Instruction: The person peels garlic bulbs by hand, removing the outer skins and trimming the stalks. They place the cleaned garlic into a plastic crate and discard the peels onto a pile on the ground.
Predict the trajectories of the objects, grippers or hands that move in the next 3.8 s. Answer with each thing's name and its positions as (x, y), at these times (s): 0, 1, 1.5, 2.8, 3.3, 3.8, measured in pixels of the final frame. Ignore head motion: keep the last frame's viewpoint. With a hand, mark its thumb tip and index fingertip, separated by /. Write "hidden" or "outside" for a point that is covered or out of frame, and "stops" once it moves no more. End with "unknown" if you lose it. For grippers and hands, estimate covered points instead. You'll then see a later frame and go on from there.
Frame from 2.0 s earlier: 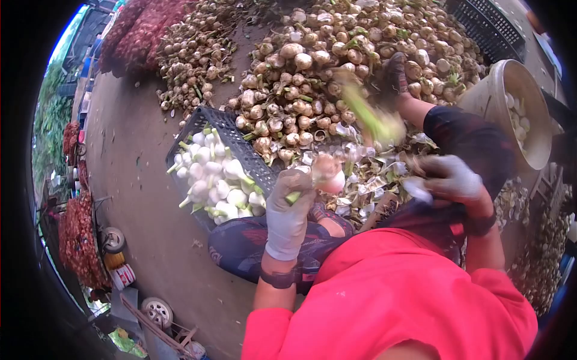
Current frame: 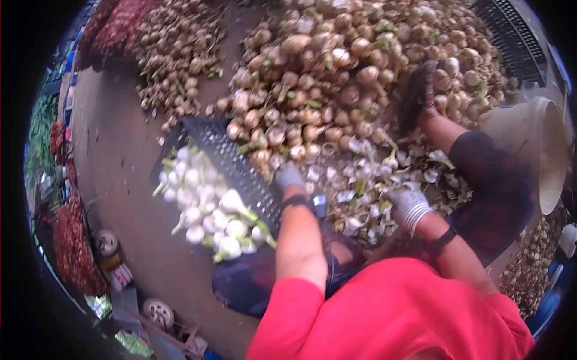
garlic bulb with green stalk: hidden (392, 289) (389, 269) (363, 292) (349, 268) (354, 271)
left hand: (297, 169)/(290, 169) (391, 292)/(400, 272) (386, 283)/(378, 249) (347, 286)/(355, 249) (320, 256)/(348, 235) (324, 243)/(349, 243)
right hand: (396, 209)/(386, 199) (407, 281)/(397, 273) (407, 278)/(398, 276) (398, 255)/(393, 252) (384, 280)/(371, 261) (379, 283)/(378, 276)

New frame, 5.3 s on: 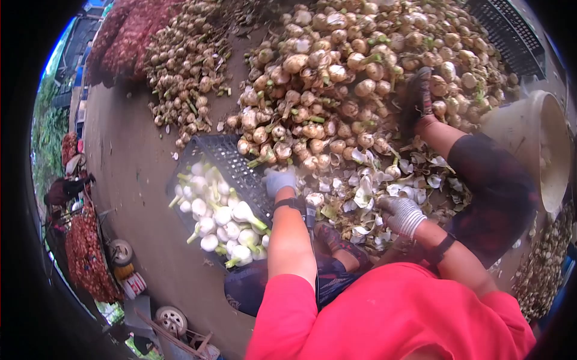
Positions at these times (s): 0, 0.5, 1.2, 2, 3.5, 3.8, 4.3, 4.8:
large garlic bulb with stalk: hidden (356, 206) (392, 298) (398, 280) (282, 298) (274, 280) (315, 307) hidden
left hand: (292, 166)/(269, 174) (366, 232)/(344, 191) (407, 302)/(373, 285) (377, 282)/(377, 272) (278, 319)/(272, 320) (259, 310)/(248, 291) (286, 314)/(279, 312) (249, 157)/(236, 141)
right hand: (385, 213)/(378, 204) (402, 209)/(391, 210) (419, 285)/(413, 286) (416, 299)/(403, 300) (442, 298)/(443, 294) (428, 246)/(416, 221) (344, 308)/(339, 310) (394, 221)/(392, 216)

